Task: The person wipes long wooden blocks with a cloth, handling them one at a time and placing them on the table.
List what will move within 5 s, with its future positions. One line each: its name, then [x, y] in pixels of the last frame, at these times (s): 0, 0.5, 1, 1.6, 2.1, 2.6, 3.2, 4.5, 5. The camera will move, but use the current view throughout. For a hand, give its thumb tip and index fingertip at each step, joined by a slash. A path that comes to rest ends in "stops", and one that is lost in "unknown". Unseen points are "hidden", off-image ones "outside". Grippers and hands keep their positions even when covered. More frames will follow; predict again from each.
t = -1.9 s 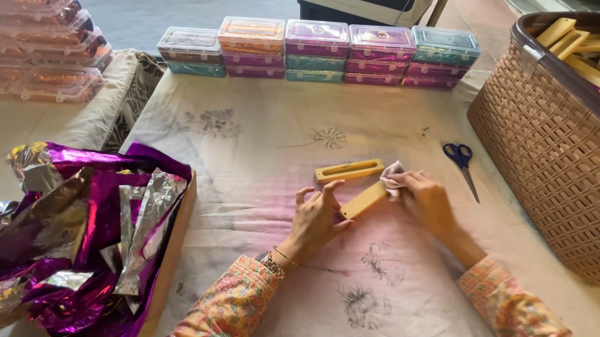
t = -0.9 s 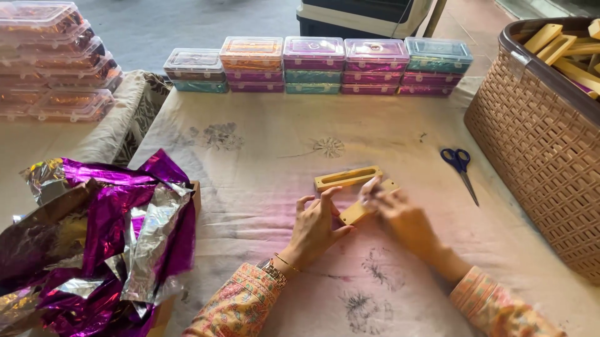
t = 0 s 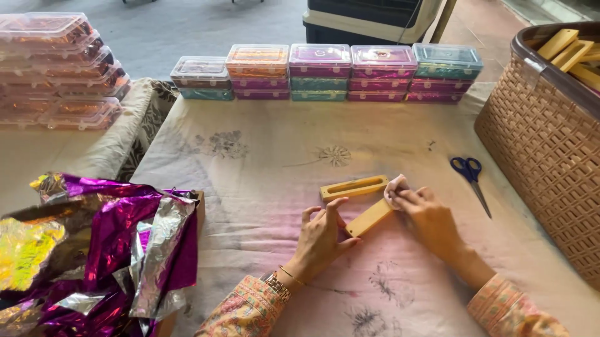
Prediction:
small pale pink cloth: [395, 190] [392, 189] [391, 189] [396, 187] [394, 188] [399, 184] [384, 191] [375, 195] [392, 189]
left hand: [360, 242]/[345, 198] [355, 241]/[341, 196] [359, 241]/[348, 206] [354, 233]/[348, 221] [352, 232]/[350, 210] [351, 232]/[349, 207] [351, 232]/[349, 208] [360, 240]/[349, 220] [356, 235]/[346, 217]
right hand: [401, 210]/[392, 197] [398, 209]/[386, 196] [397, 210]/[387, 195] [402, 205]/[394, 183] [402, 210]/[395, 196] [405, 206]/[398, 194] [400, 214]/[389, 201] [391, 221]/[379, 209] [398, 213]/[390, 197]

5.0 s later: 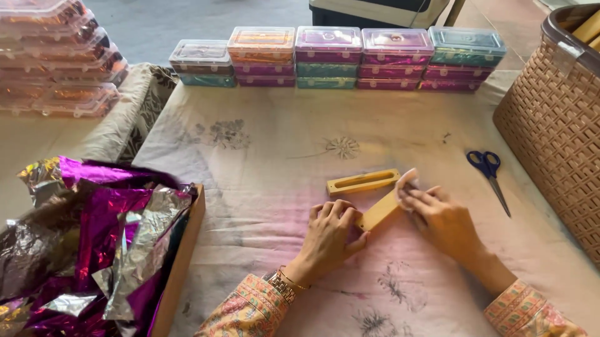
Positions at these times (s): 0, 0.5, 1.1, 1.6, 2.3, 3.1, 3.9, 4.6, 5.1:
slotted wooden block: [383, 209] [383, 208] [375, 208] [390, 211] [383, 218] [380, 214] [384, 212] [387, 209] [316, 165]
small pale pink cloth: [406, 186] [415, 186] [398, 184] [417, 189] [385, 199] [390, 192] [409, 189] [416, 181] [387, 161]
left hand: [367, 236]/[355, 217] [367, 231]/[355, 214] [358, 231]/[355, 202] [357, 230]/[379, 212] [372, 244]/[359, 193] [369, 239]/[353, 189] [357, 226]/[355, 208] [365, 221]/[367, 215] [305, 183]/[301, 176]
right hand: [411, 212]/[403, 195] [419, 207]/[413, 192] [405, 209]/[393, 194] [417, 204]/[414, 196] [395, 223]/[382, 209] [407, 216]/[387, 199] [409, 209]/[401, 195] [421, 200]/[416, 184] [398, 180]/[382, 165]

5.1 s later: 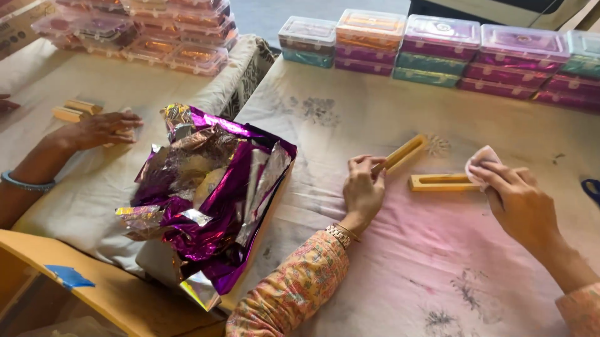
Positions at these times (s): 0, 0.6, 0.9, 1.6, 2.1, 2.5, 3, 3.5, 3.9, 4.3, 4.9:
slotted wooden block: [448, 183] [464, 210] [470, 210] [463, 218] [463, 218] [462, 219] [461, 218] [463, 218] [472, 215] [467, 210] [461, 213]
small pale pink cloth: [482, 165] [477, 193] [446, 216] [482, 205] [479, 200] [473, 202] [474, 211] [477, 209] [451, 216] [445, 211] [486, 198]
left hand: [385, 169]/[382, 162] [445, 235]/[440, 212] [448, 239]/[436, 204] [432, 232]/[433, 203] [432, 233]/[431, 199] stops
right hand: [488, 186]/[475, 167] [486, 221]/[470, 201] [458, 240]/[448, 213] [484, 220]/[481, 205] [478, 224]/[473, 211] [480, 226]/[461, 205] [473, 228]/[467, 218] [477, 223]/[474, 216] [463, 236]/[450, 214] [461, 232]/[445, 209] [486, 220]/[476, 198]

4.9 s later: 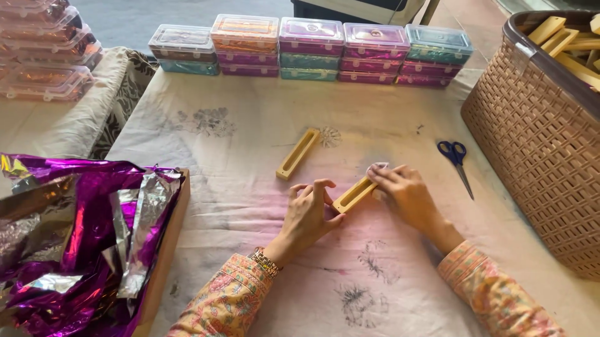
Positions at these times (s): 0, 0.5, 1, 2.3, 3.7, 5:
small pale pink cloth: [378, 173] [373, 179] [362, 192] [361, 188] [356, 189] [364, 187]
right hand: [382, 192]/[370, 175] [375, 198]/[364, 178] [367, 204]/[359, 194] [372, 203]/[357, 186] [368, 205]/[360, 190] [370, 200]/[360, 191]

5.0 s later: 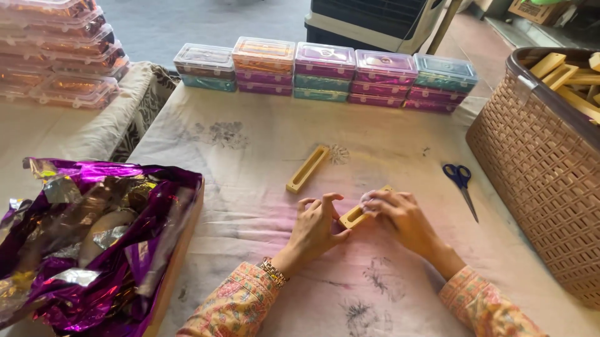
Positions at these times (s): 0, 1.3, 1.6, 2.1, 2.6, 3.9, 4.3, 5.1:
slotted wooden block: [365, 208] [364, 198] [367, 196] [371, 196] [365, 199] [369, 203] [383, 195] [370, 205]
small pale pink cloth: [371, 201] [370, 193] [351, 207] [355, 207] [367, 196] [372, 197] [378, 194] [360, 207]
left hand: [350, 232]/[340, 197] [339, 215]/[339, 209] [342, 216]/[342, 201] [344, 220]/[342, 197] [342, 221]/[338, 195] [360, 235]/[347, 194] [356, 233]/[347, 201] [354, 232]/[341, 218]
right hand: [377, 215]/[367, 205] [372, 211]/[364, 194] [354, 227]/[344, 210] [360, 228]/[347, 211] [380, 214]/[363, 196] [379, 212]/[370, 199] [388, 207]/[376, 194] [371, 222]/[359, 206]

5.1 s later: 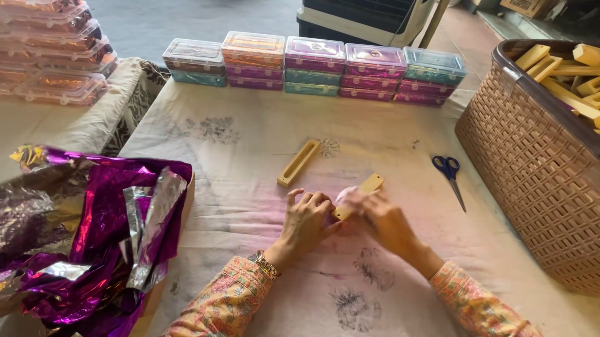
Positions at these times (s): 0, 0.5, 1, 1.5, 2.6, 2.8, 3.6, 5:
small pale pink cloth: [348, 199] [347, 203] [347, 204] [344, 206] [360, 198] [371, 189] stops
right hand: [358, 215]/[347, 199] [355, 219]/[340, 206] [355, 221]/[341, 205] [347, 226]/[336, 208] [365, 212]/[354, 200] [372, 200]/[366, 188] stops

